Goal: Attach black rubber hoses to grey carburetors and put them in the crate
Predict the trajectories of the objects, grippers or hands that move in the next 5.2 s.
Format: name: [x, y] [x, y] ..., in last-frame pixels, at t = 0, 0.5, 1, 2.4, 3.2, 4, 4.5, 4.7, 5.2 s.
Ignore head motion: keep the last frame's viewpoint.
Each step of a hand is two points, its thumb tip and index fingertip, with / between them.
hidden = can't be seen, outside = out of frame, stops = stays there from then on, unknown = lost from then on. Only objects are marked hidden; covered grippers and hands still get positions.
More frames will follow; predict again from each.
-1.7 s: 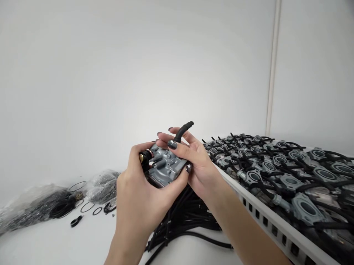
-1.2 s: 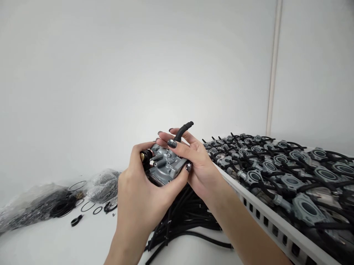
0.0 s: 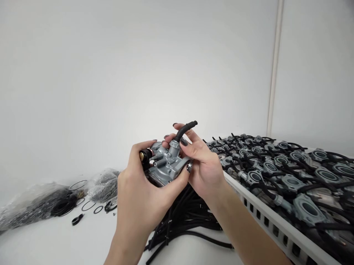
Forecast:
grey carburetor with black elbow cap: [165, 164] [166, 164] [166, 164] [183, 183] [180, 182] [184, 174] [108, 157] [93, 153] [100, 151]
left hand: [181, 164]/[158, 146] [183, 164]/[160, 145] [184, 166]/[161, 145] [186, 172]/[189, 159] [182, 174]/[182, 157] [180, 158]/[180, 156] [83, 149]/[110, 143] [56, 148]/[91, 139] [60, 142]/[100, 134]
right hand: [178, 140]/[179, 127] [176, 141]/[180, 127] [176, 141]/[183, 132] [189, 138]/[187, 133] [188, 140]/[183, 132] [183, 129]/[175, 127] [219, 117]/[221, 149] [209, 121]/[213, 152] [215, 124]/[215, 153]

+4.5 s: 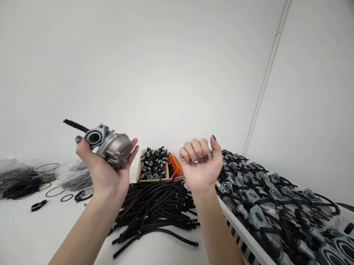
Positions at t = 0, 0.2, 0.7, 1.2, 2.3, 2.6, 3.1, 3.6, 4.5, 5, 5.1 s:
grey carburetor with black elbow cap: [107, 146] [92, 138] [101, 138] [109, 140] [105, 140] [108, 141] [120, 145] [123, 146] [127, 147] [129, 147] [130, 147]
long black rubber hose: hidden hidden hidden hidden hidden [200, 135] [224, 143] [220, 150] [197, 162] [200, 162] [202, 163]
left hand: [86, 133]/[112, 133] [58, 126]/[92, 124] [69, 123]/[104, 123] [88, 124]/[109, 125] [74, 124]/[102, 123] [79, 124]/[104, 123] [125, 132]/[119, 129] [136, 136]/[121, 132] [152, 144]/[123, 130] [147, 141]/[124, 131] [146, 139]/[125, 132]
right hand: [213, 134]/[208, 159] [204, 135]/[201, 160] [209, 139]/[204, 161] [196, 144]/[193, 166] [162, 164]/[158, 163] [193, 137]/[193, 138] [208, 139]/[213, 137] [183, 139]/[184, 139] [160, 152]/[165, 168] [161, 152]/[168, 168] [161, 150]/[167, 168]

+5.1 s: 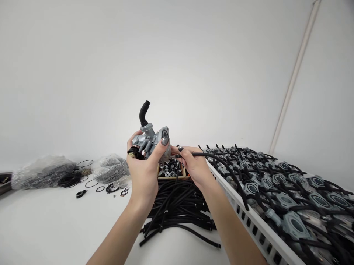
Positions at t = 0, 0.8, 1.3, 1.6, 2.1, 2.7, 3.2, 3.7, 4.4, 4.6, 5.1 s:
grey carburetor with black elbow cap: [150, 144] [152, 145] [151, 145] [153, 145] [155, 144] [157, 144] [157, 146] [167, 151] [175, 162] [177, 165] [177, 156]
long black rubber hose: [222, 160] [224, 163] [222, 177] [218, 186] [223, 188] [216, 119] [191, 114] [175, 125] [161, 135] [160, 144] [167, 150]
left hand: [166, 137]/[145, 130] [165, 136]/[146, 132] [171, 141]/[145, 131] [173, 141]/[147, 131] [166, 136]/[152, 133] [168, 138]/[152, 131] [169, 140]/[152, 131] [161, 136]/[165, 135] [156, 137]/[172, 142] [159, 137]/[173, 144] [167, 141]/[178, 143]
right hand: [178, 148]/[186, 165] [178, 149]/[186, 166] [175, 147]/[165, 156] [174, 148]/[160, 149] [177, 159]/[182, 168] [181, 143]/[194, 142] [181, 144]/[181, 131] [182, 153]/[179, 144] [186, 181]/[182, 125] [187, 187]/[182, 126] [195, 163]/[189, 122]

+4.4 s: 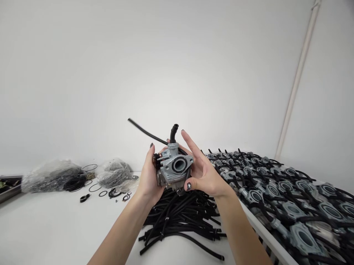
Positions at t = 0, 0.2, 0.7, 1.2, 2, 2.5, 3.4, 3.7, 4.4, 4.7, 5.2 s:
grey carburetor with black elbow cap: [175, 169] [177, 171] [177, 162] [166, 156] [151, 149] [156, 153] [164, 155] [166, 154] stops
long black rubber hose: [161, 141] [161, 150] [167, 156] [175, 159] [166, 152] [168, 152] [171, 155] stops
left hand: [157, 143]/[173, 148] [160, 143]/[174, 150] [168, 146]/[178, 149] [165, 145]/[162, 143] [157, 141]/[144, 137] [160, 141]/[150, 138] [167, 145]/[160, 141] [169, 144]/[162, 140] [167, 146]/[158, 137] [167, 146]/[159, 136] [167, 145]/[157, 135]
right hand: [185, 189]/[182, 131] [186, 195]/[182, 132] [194, 170]/[190, 129] [188, 150]/[186, 138] [182, 159]/[174, 159] [177, 157]/[175, 159] [172, 161]/[173, 142] [174, 162]/[176, 142] [175, 162]/[178, 143] stops

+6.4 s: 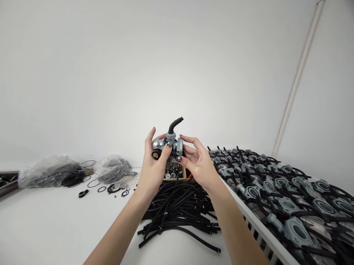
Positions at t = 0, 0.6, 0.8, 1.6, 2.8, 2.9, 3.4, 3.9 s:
grey carburetor with black elbow cap: [169, 149] [167, 149] [166, 150] [167, 156] [180, 175] [181, 175] [175, 158] [156, 146]
long black rubber hose: [174, 154] [173, 152] [168, 153] [162, 156] [175, 182] [175, 182] [172, 160] [165, 154]
left hand: [170, 141]/[156, 128] [168, 139]/[156, 127] [160, 137]/[157, 130] [159, 140]/[170, 137] [176, 149]/[192, 154] [176, 149]/[191, 153] [165, 142]/[173, 142] [152, 140]/[141, 123]
right hand: [174, 156]/[179, 138] [174, 154]/[178, 139] [174, 156]/[176, 136] [173, 165]/[171, 145] [184, 146]/[181, 143] [184, 147]/[181, 144] [186, 143]/[185, 129] [160, 167]/[168, 134]

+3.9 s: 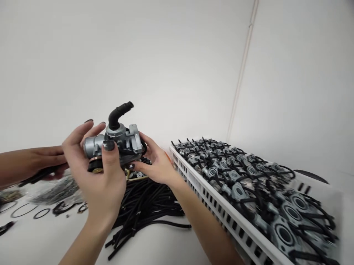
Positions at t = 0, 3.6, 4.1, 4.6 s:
left hand: [108, 139]/[91, 120] [136, 165]/[139, 157] [109, 179]/[77, 193] [150, 173]/[134, 179]

